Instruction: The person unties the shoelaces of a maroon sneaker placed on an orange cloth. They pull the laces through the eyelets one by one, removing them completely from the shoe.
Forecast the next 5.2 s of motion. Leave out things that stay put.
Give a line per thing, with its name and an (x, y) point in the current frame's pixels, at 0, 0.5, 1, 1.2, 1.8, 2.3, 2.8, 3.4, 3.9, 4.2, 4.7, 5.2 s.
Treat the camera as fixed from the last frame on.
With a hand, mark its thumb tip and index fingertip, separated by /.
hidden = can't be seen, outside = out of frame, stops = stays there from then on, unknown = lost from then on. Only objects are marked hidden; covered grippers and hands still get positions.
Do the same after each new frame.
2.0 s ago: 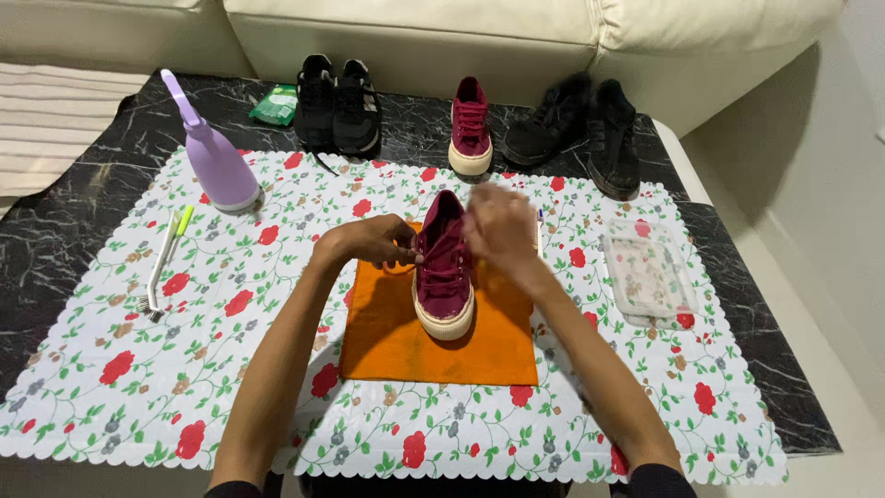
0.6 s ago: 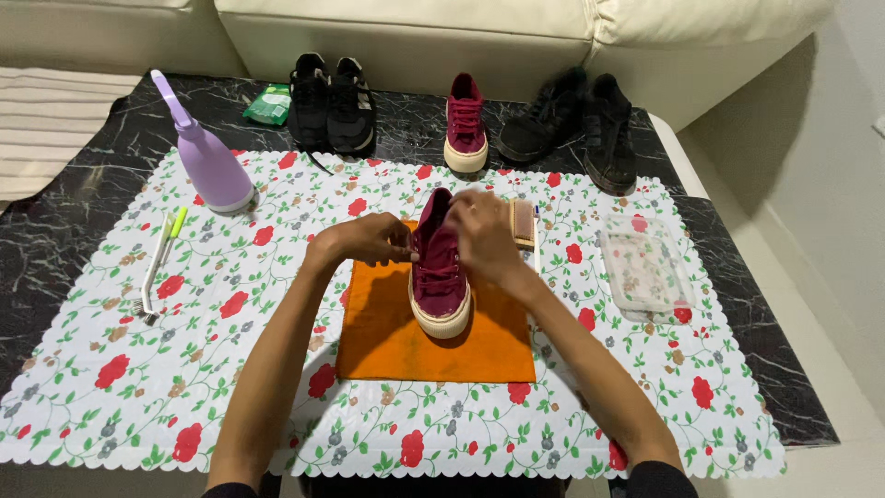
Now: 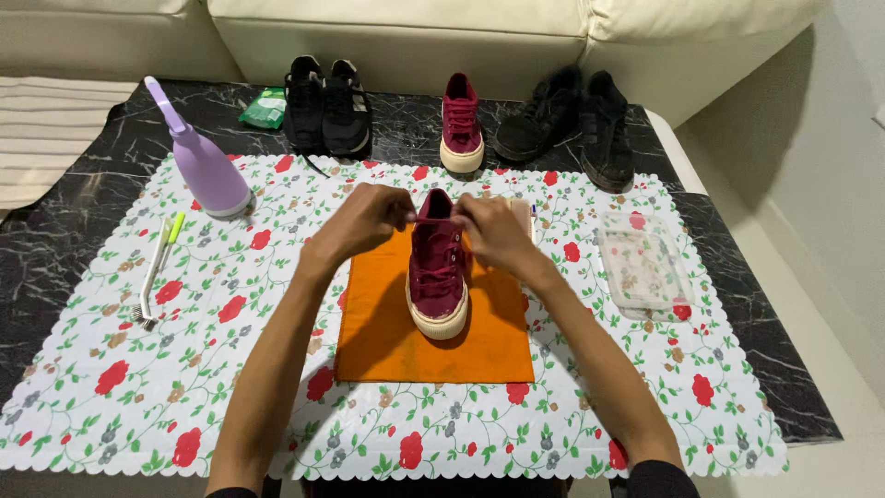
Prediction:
maroon shoelace: (437, 223) (436, 219) (419, 189) (434, 226) (459, 225) (423, 207) (444, 237) (416, 225) (433, 261) (365, 249) (457, 265) (453, 263)
left hand: (391, 219)/(406, 225) (383, 193)/(392, 180) (323, 187)/(346, 157) (372, 193)/(371, 190) (455, 214)/(458, 219) (363, 174)/(359, 177) (439, 214)/(438, 227) (392, 189)/(383, 201) (420, 237)/(432, 224) (448, 279)/(441, 272) (465, 278)/(448, 275) (456, 267)/(455, 271)
right hand: (449, 220)/(456, 224) (459, 212)/(463, 215) (503, 206)/(502, 209) (485, 218)/(482, 221) (469, 216)/(469, 205) (472, 217)/(473, 209) (451, 221)/(461, 214) (440, 255)/(441, 246) (466, 240)/(442, 237) (452, 247)/(447, 242) (450, 253)/(444, 244) (461, 270)/(443, 255)

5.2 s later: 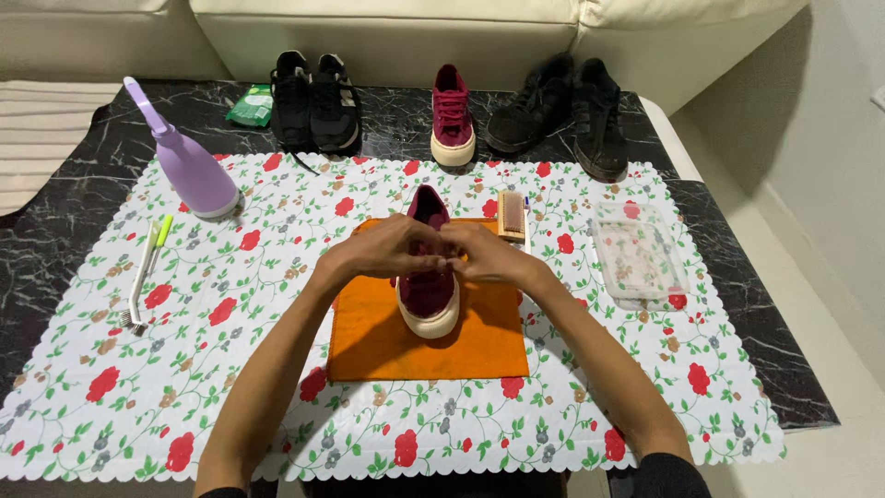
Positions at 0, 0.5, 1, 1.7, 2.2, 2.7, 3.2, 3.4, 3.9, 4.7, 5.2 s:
maroon shoelace: (442, 257) (434, 254) (441, 246) (448, 248) (445, 250) (454, 252) (458, 259) (462, 246) (455, 270) (448, 258) (431, 269)
left hand: (444, 261)/(444, 265) (418, 244)/(429, 243) (434, 258)/(443, 250) (442, 258)/(441, 235) (434, 264)/(430, 260) (438, 249)/(448, 241) (439, 268)/(443, 246) (441, 273)/(444, 253) (435, 250)/(433, 252) (437, 265)/(437, 255) (437, 255)/(441, 252)
right hand: (452, 263)/(433, 248) (450, 252)/(425, 237) (453, 231)/(441, 227) (450, 246)/(436, 243) (444, 236)/(441, 240) (433, 270)/(428, 252) (447, 250)/(442, 255) (449, 237)/(447, 242) (448, 267)/(427, 239) (450, 230)/(448, 228) (443, 256)/(441, 242)

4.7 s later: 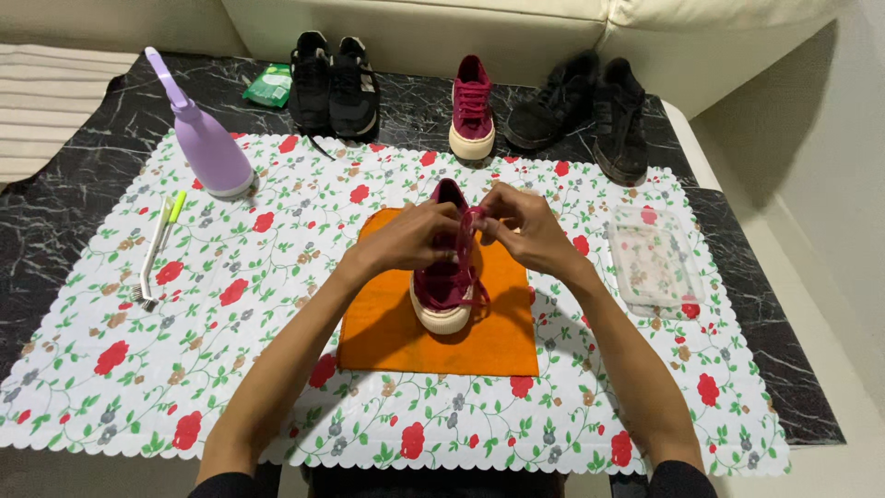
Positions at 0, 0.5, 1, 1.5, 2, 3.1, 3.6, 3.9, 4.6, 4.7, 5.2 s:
maroon shoelace: (467, 252) (450, 262) (446, 263) (470, 259) (471, 276) (471, 254) (409, 240) (418, 287) (411, 298) (417, 295) (454, 217)
left hand: (455, 258)/(455, 248) (457, 248)/(461, 245) (460, 243)/(464, 216) (467, 260)/(473, 251) (457, 248)/(465, 250) (466, 228)/(469, 258) (425, 178)/(423, 208) (432, 256)/(431, 267) (453, 283)/(435, 293) (447, 280)/(436, 291) (451, 229)/(454, 226)
right hand: (473, 224)/(471, 222) (463, 250)/(461, 235) (454, 255)/(455, 251) (471, 227)/(470, 219) (459, 260)/(452, 254) (466, 217)/(467, 212) (445, 304)/(452, 299) (451, 304)/(446, 296) (460, 317)/(465, 314) (459, 315)/(463, 313) (458, 229)/(466, 208)

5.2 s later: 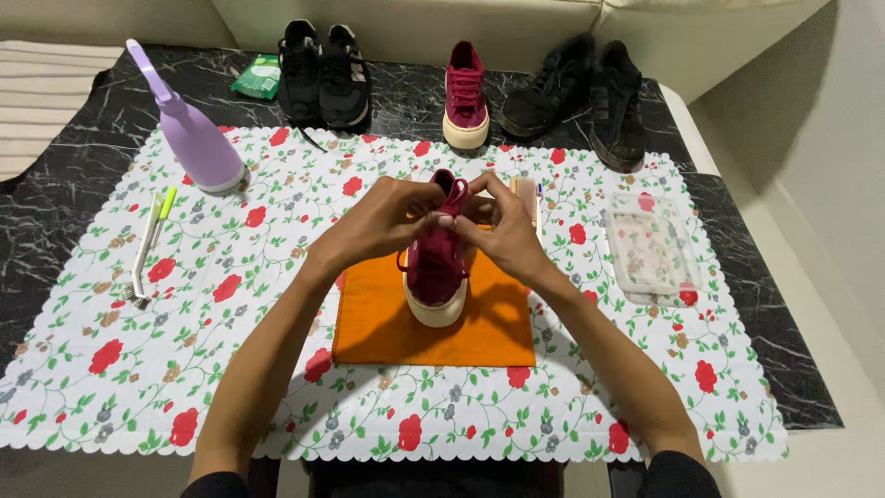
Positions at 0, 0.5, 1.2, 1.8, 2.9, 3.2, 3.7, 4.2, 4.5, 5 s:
maroon shoelace: (448, 210) (409, 211) (382, 271) (378, 278) (385, 281) (431, 243) (419, 254) (404, 266) (437, 237) (411, 264)
left hand: (445, 223)/(448, 219) (410, 183)/(421, 188) (376, 256)/(395, 248) (411, 243)/(407, 250) (408, 247)/(407, 254) stops
right hand: (453, 222)/(461, 201) (416, 280)/(426, 271) (430, 271)/(427, 254) (452, 254)/(446, 243) (428, 257)/(427, 250) (471, 201)/(475, 201) (442, 242)/(440, 234) (423, 263)/(422, 248) (464, 207)/(464, 208) (427, 256)/(426, 250)

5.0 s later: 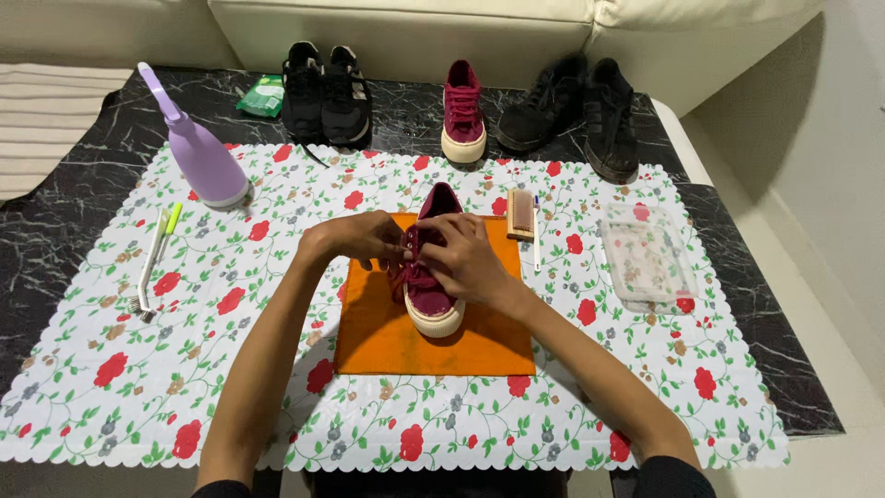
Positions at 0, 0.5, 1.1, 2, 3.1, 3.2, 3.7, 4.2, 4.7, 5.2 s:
maroon shoelace: (409, 271) (420, 260) (435, 246) (442, 239) (473, 226) (476, 226) (445, 199) (455, 229) (443, 216) (449, 197)
left hand: (404, 256)/(403, 263) (406, 256)/(405, 265) (405, 256)/(402, 263) (406, 255)/(405, 261) (416, 243)/(412, 231) (443, 219)/(438, 199) (379, 194)/(382, 200) (444, 225)/(441, 228) (412, 203)/(410, 189) (411, 198)/(403, 213)
right hand: (426, 263)/(424, 256) (435, 239)/(426, 213) (467, 212)/(469, 210) (465, 216)/(470, 211) (492, 192)/(495, 191) (480, 200)/(478, 198) (483, 205)/(489, 208) (458, 222)/(466, 225) (470, 212)/(476, 217) (493, 203)/(497, 207)

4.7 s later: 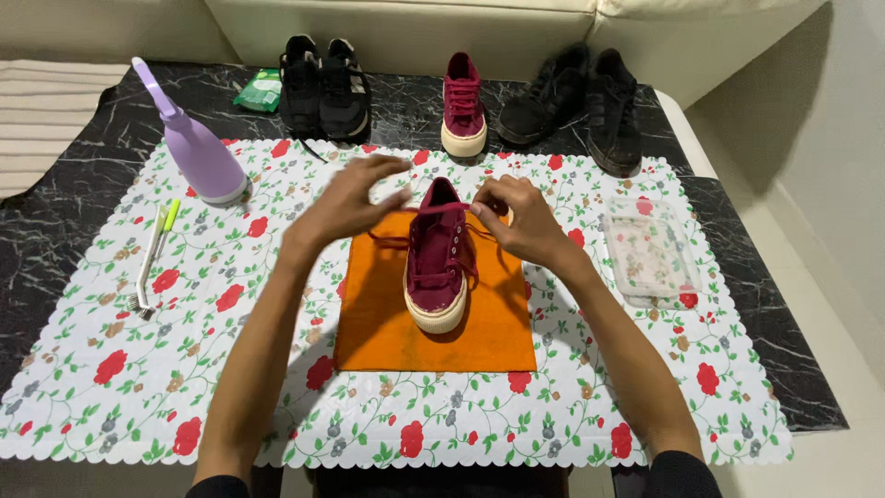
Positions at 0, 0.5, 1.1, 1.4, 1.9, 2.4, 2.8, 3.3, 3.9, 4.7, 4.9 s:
maroon shoelace: (442, 210) (448, 192) (460, 221) (437, 194) (454, 222) (412, 225) (431, 216) (423, 230) (391, 233) (374, 263) (384, 230)
left hand: (410, 197)/(409, 183) (409, 192)/(402, 208) (443, 218)/(441, 224) (396, 186)/(390, 200) (441, 219)/(441, 224) (388, 207)/(390, 193) (422, 216)/(420, 227) (432, 228)/(434, 214) (379, 220)/(376, 237) (400, 231)/(414, 207) (448, 287)/(450, 272)
right hand: (470, 207)/(476, 212) (493, 197)/(498, 201) (471, 211)/(474, 215) (486, 198)/(486, 206) (462, 216)/(465, 228) (466, 211)/(468, 225) (469, 214)/(470, 229) (439, 227)/(443, 235) (436, 248)/(440, 250) (455, 260)/(440, 252) (456, 256)/(444, 246)

